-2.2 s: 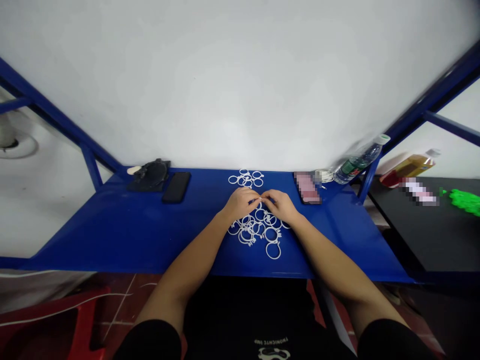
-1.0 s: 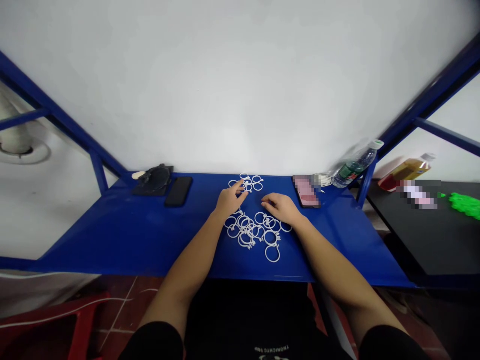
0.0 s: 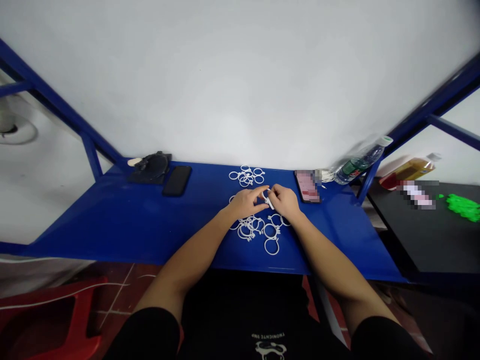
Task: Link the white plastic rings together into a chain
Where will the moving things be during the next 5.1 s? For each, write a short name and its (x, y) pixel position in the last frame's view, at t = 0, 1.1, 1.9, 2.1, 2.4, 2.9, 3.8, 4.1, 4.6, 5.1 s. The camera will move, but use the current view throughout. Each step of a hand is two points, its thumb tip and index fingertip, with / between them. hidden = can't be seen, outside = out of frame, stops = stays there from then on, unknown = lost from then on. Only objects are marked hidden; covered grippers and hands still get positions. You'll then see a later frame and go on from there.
white plastic ring: (267, 196) (272, 188) (265, 191) (263, 191) (263, 192) (270, 183) (258, 181) stops
white plastic ring: (269, 203) (263, 208) (265, 206) (265, 206) (265, 206) (265, 206) (265, 206) (263, 205) (265, 191) (263, 191)
left hand: (266, 205)/(268, 187) (259, 201)/(266, 199) (263, 192)/(262, 192) (262, 192)/(261, 192) (262, 192)/(260, 193) (263, 195)/(265, 190) (262, 205)/(261, 203) (256, 203)/(258, 203) (260, 193)/(263, 192) (262, 193)/(263, 194)
right hand: (269, 191)/(272, 197) (275, 184)/(277, 192) (266, 192)/(265, 189) (265, 193)/(263, 193) (265, 193)/(262, 192) (268, 189)/(265, 187) (264, 193)/(262, 194) (264, 195)/(261, 197) (263, 195)/(262, 193) (264, 194)/(262, 193)

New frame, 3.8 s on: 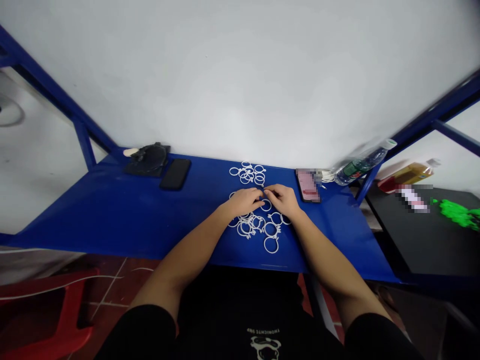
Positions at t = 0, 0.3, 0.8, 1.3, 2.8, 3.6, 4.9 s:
white plastic ring: (265, 205) (264, 203) (267, 188) (265, 189) (235, 173) stops
white plastic ring: hidden hidden hidden hidden (252, 189) (260, 193) (272, 188)
left hand: (262, 203)/(262, 201) (257, 200)/(259, 201) (262, 191)/(265, 190) (264, 190)/(264, 191) (249, 186)/(252, 183) (262, 191)/(263, 189) (256, 208)/(256, 206)
right hand: (266, 191)/(263, 191) (265, 193)/(262, 194) (264, 193)/(264, 190) (266, 192)/(263, 190) (262, 196)/(257, 189) (265, 191)/(261, 190) (273, 185)/(272, 180)

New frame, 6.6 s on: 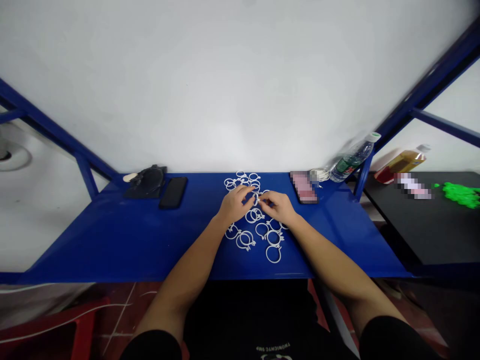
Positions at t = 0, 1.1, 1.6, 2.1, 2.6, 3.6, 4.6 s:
white plastic ring: (256, 199) (258, 188) stops
white plastic ring: (255, 214) (253, 214) (252, 201) (254, 201) (255, 200) (235, 190) (217, 197)
left hand: (252, 198)/(255, 190) (257, 211)/(256, 208) (249, 197)/(248, 201) (258, 203)/(257, 193) (258, 205)/(260, 194) (241, 188)/(240, 182) (249, 198)/(251, 196)
right hand: (260, 203)/(258, 202) (269, 194)/(259, 192) (259, 200)/(255, 196) (260, 201)/(257, 201) (260, 198)/(257, 198) (259, 200)/(256, 200) (256, 205)/(253, 202)

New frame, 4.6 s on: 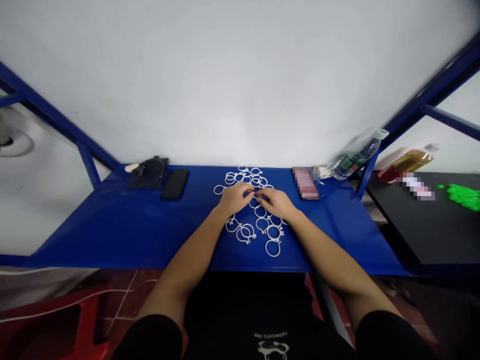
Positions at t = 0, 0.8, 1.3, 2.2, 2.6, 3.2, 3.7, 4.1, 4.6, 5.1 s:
white plastic ring: (253, 201) (258, 198) (260, 198) (268, 189) stops
white plastic ring: (259, 211) (259, 211) (259, 211) (259, 211) (252, 204) (251, 196) (241, 186) stops
white plastic ring: (275, 219) (275, 219) (275, 219) (275, 219) (275, 219) (275, 219) (275, 219) (274, 217) (271, 212) (266, 208)
left hand: (251, 192)/(253, 190) (256, 193)/(256, 193) (257, 194)/(259, 195) (247, 188)/(250, 183) (259, 201)/(259, 199) (254, 195)/(258, 193) (246, 187)/(249, 181) (257, 200)/(259, 196) (258, 202)/(261, 199) (260, 204)/(261, 205)
right hand: (258, 199)/(255, 196) (261, 193)/(259, 194) (260, 194)/(259, 195) (265, 202)/(255, 201) (262, 201)/(260, 201) (261, 196)/(258, 195) (268, 215)/(263, 213) (269, 212)/(265, 209) (265, 209)/(267, 206) (265, 202)/(264, 201)

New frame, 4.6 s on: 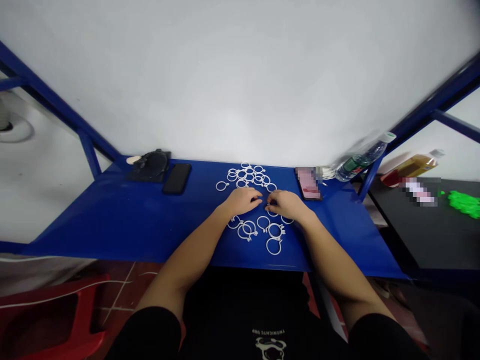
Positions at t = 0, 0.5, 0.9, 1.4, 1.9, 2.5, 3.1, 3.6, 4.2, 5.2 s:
white plastic ring: (272, 211) (268, 207) (266, 204) (263, 196) (261, 194) (263, 189) (286, 190) (277, 178) stops
white plastic ring: (288, 217) (288, 217) (288, 217) (288, 217) (288, 217) (288, 217) (288, 217) (287, 216) (266, 200) (263, 195)
left hand: (259, 200)/(262, 197) (262, 203)/(262, 203) (258, 209)/(260, 207) (261, 197)/(261, 201) (259, 193)/(260, 197) (259, 189)/(258, 190) (257, 193)/(257, 193) (259, 199)/(260, 197) (265, 196)/(266, 195) (261, 193)/(261, 194)
right hand: (267, 207)/(268, 205) (267, 200)/(266, 199) (265, 206)/(262, 206) (264, 197)/(263, 198) (262, 194)/(263, 196) (267, 191)/(262, 191) (289, 197)/(286, 193) (288, 211)/(288, 204) (268, 196)/(265, 195) (267, 193)/(265, 197)

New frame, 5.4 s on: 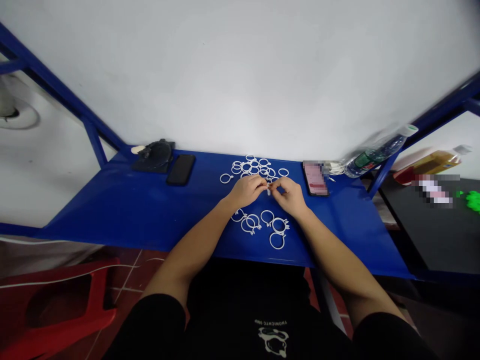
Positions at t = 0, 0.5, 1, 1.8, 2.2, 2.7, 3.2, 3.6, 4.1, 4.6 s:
white plastic ring: (269, 189) (277, 180) hidden hidden hidden hidden hidden hidden hidden hidden
white plastic ring: hidden (233, 206) (245, 192) (263, 188) (261, 189) stops
white plastic ring: (238, 215) (238, 215) (238, 215) (238, 215) (238, 215) (243, 210) (258, 201) (262, 196) (265, 192) (253, 179)
left hand: (265, 186)/(265, 188) (248, 196)/(242, 193) (247, 189)/(245, 189) (265, 190)/(266, 183) (266, 193)/(267, 186) (248, 206)/(245, 199) (256, 201)/(254, 195) (260, 191)/(262, 190) (265, 188)/(272, 186) (254, 178)/(261, 176)
right hand: (272, 187)/(272, 191) (279, 181)/(276, 184) (271, 186)/(269, 185) (268, 190)/(265, 190) (265, 191)/(264, 193) (273, 184)/(268, 178) (265, 192)/(261, 188) (265, 193)/(260, 192) (267, 188)/(271, 188) (267, 189)/(268, 188)

